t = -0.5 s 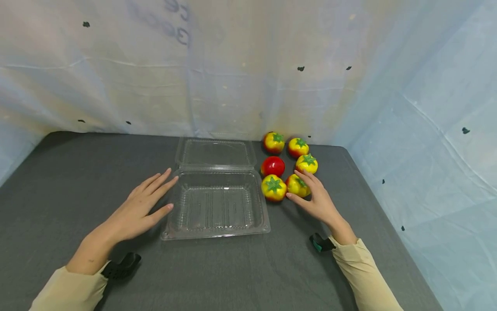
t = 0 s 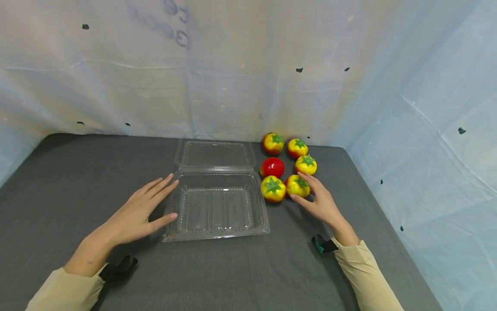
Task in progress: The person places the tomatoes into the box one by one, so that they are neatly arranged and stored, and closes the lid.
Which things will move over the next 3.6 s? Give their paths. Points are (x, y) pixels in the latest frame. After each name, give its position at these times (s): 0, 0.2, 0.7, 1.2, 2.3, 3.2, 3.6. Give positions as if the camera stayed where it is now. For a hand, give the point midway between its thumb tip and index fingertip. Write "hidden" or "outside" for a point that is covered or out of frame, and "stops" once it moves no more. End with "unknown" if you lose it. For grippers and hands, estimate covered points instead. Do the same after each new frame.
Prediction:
yellow-red tomato with green stem: (297, 187) (297, 187) (297, 187) (298, 187) (294, 185) (295, 172) (287, 170)
right hand: (292, 185) (294, 186) (297, 187) (297, 186) (294, 185) (296, 172) (287, 169)

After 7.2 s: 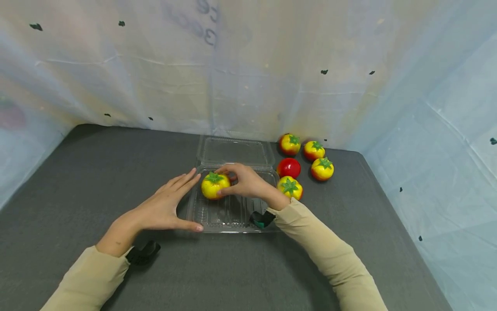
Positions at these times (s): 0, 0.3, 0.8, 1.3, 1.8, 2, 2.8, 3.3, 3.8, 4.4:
right hand: (212, 184) (213, 185) (220, 185) (234, 179) (247, 177) (252, 178) (276, 181) (283, 182) (285, 185) (287, 187)

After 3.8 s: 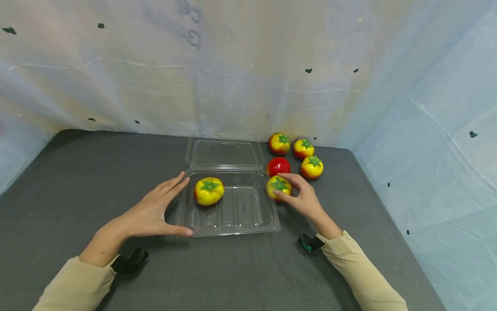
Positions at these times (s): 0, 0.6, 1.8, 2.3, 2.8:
yellow-red tomato with green stem: (279, 188) (280, 188) (285, 181) (283, 177) (276, 172)
right hand: (274, 185) (276, 186) (281, 178) (280, 173) (273, 169)

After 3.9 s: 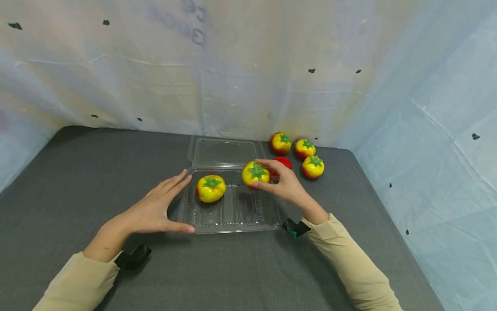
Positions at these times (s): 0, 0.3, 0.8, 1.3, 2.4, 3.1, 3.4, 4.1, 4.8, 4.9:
yellow-red tomato with green stem: (256, 175) (255, 177) (249, 181) (240, 185) (239, 191) stops
right hand: (252, 174) (249, 176) (243, 180) (233, 184) (233, 188) (251, 178) (260, 176) (271, 171) (278, 165) (278, 165)

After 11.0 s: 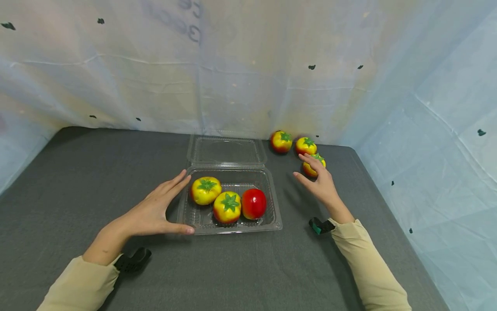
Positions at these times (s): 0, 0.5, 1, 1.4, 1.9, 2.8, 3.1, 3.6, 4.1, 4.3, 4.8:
yellow-red tomato with green stem: (314, 165) (314, 165) (314, 165) (314, 166) (313, 166) (310, 165) (307, 162) (298, 158) (283, 161) (276, 163) (258, 172)
right hand: (294, 165) (302, 164) (308, 162) (312, 159) unknown

